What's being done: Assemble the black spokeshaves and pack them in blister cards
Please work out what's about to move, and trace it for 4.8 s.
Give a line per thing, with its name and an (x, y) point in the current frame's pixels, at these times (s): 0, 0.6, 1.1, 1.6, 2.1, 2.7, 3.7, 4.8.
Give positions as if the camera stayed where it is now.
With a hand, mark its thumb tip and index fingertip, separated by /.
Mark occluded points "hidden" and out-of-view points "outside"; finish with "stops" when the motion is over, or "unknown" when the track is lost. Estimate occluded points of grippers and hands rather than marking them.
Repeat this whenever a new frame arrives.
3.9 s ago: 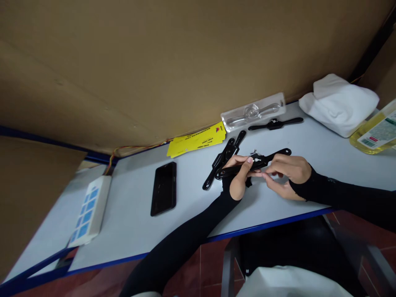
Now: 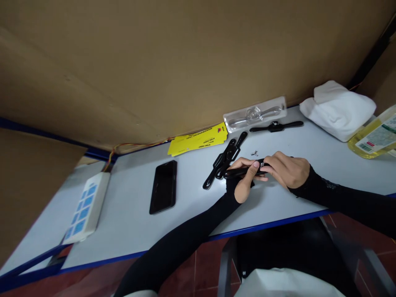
black spokeshave: (260, 167) (261, 168) (258, 164) (279, 132) (278, 134) (277, 136) (282, 136) (282, 136)
black spokeshave: (233, 153) (233, 153) (233, 153) (233, 153) (234, 155) (232, 152) (267, 186) (241, 151)
left hand: (260, 161)/(256, 166) (260, 162)/(255, 170) (258, 157)/(255, 162) (252, 164)/(250, 157) (239, 159)/(238, 152) (234, 157)/(230, 146) (269, 189)/(268, 182) (234, 147)/(235, 158)
right hand: (262, 166)/(265, 162) (262, 165)/(271, 171) (263, 171)/(263, 150) (284, 139)/(288, 135) (281, 141)/(286, 134) (278, 141)/(281, 139) (271, 179)/(276, 178) (257, 156)/(265, 159)

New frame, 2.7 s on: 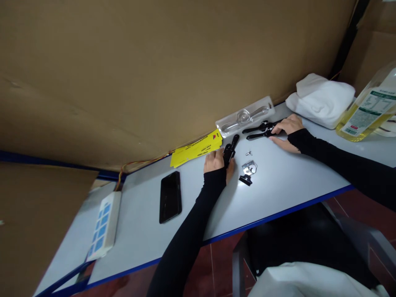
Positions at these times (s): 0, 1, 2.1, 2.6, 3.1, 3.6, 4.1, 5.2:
black spokeshave: (228, 154) (259, 181) (232, 152) (232, 152) (232, 153) (233, 154) (232, 155) (249, 171)
left hand: (230, 159)/(225, 149) (262, 182)/(263, 177) (227, 149)/(230, 159) (227, 150)/(231, 159) (228, 150)/(232, 158) (228, 149)/(233, 160) (226, 147)/(234, 162) (247, 163)/(247, 177)
right hand: (270, 138)/(272, 135) (264, 174)/(270, 172) (250, 154)/(259, 156) (250, 156)/(254, 156) (253, 168)/(255, 160) (255, 176)/(250, 163) (254, 167)/(252, 161) (257, 161)/(259, 167)

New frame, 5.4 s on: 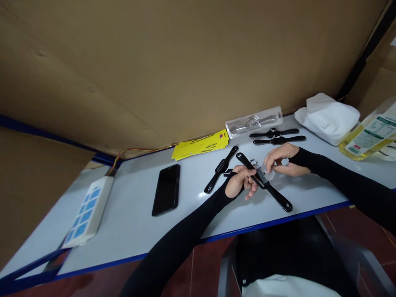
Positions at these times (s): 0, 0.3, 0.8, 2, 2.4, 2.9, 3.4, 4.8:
black spokeshave: (261, 179) (264, 181) (256, 170) (254, 166) (251, 164) (230, 150) (234, 152) (255, 166)
silver spokeshave blade: (265, 172) (268, 178) (257, 167) (254, 164) (252, 161) (230, 149) (234, 150) hidden
small black blade cap: (250, 184) (250, 184) (250, 184) (250, 184) (250, 184) (250, 184) (249, 181) (256, 164)
left hand: (259, 170)/(255, 184) (267, 174)/(263, 181) (257, 161)/(252, 168) (253, 159)/(252, 167) (251, 155)/(247, 164) (226, 144)/(226, 154) (231, 146)/(229, 155) (256, 160)/(256, 165)
right hand: (271, 168)/(268, 175) (270, 173)/(270, 180) (258, 163)/(256, 160) (255, 169)/(262, 169) (255, 163)/(259, 163) (259, 153)/(262, 156) (251, 188)/(249, 176) (256, 165)/(254, 158)

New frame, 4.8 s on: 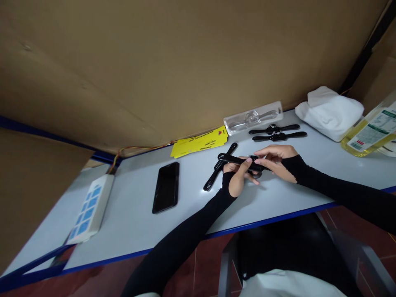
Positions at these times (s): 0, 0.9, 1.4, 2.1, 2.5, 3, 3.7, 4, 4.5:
black spokeshave: (254, 163) (254, 164) (254, 164) (244, 160) (247, 161) (249, 164) (251, 164) stops
small black blade cap: (255, 161) (253, 162) (253, 162) (245, 158) (249, 159) (248, 162) (248, 163) (248, 164) (251, 161)
small silver thumb screw: hidden hidden hidden hidden (257, 157) (262, 147) (252, 158) (251, 157) (254, 159)
left hand: (254, 157)/(255, 163) (255, 157)/(256, 162) (254, 157)/(255, 162) (246, 151)/(245, 157) (246, 153)/(247, 159) (249, 154)/(247, 160) (252, 156)/(253, 161) stops
right hand: (255, 162)/(253, 155) (255, 161)/(252, 159) (256, 160)/(252, 158) (260, 154)/(257, 153) (258, 161)/(253, 161) (263, 148)/(263, 150) (257, 158)/(253, 162) (256, 159)/(254, 162) (255, 160)/(260, 164)

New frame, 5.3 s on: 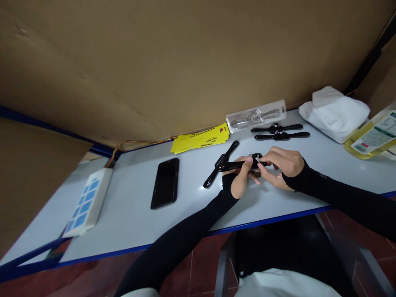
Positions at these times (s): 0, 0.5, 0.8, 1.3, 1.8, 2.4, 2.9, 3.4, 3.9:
right hand: (261, 164)/(262, 165) (265, 165)/(258, 160) (260, 164)/(263, 163) (266, 163)/(256, 150) (266, 168)/(253, 151) (265, 169)/(273, 171) (265, 168)/(261, 163) (264, 169)/(257, 151) (265, 169)/(252, 148)

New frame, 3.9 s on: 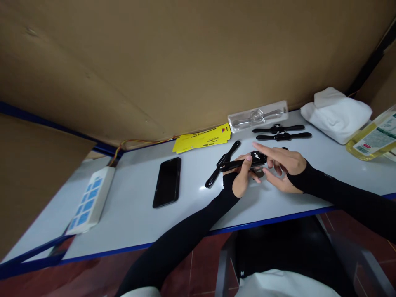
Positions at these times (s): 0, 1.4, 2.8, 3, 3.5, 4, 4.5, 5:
black spokeshave: (257, 159) (256, 158) (255, 158) (257, 160) (255, 159) (258, 162) (259, 163) (261, 167)
left hand: (254, 154)/(257, 156) (253, 154)/(256, 157) (253, 153)/(255, 158) (253, 154)/(258, 156) (251, 153)/(256, 157) (256, 158)/(261, 157) (258, 163)/(261, 154) (265, 176)/(261, 157)
right hand: (267, 169)/(254, 148) (270, 163)/(255, 149) (269, 168)/(250, 155) (268, 165)/(254, 155) (266, 171)/(253, 158) (265, 161)/(257, 152) (263, 163)/(265, 162) (267, 165)/(268, 170)

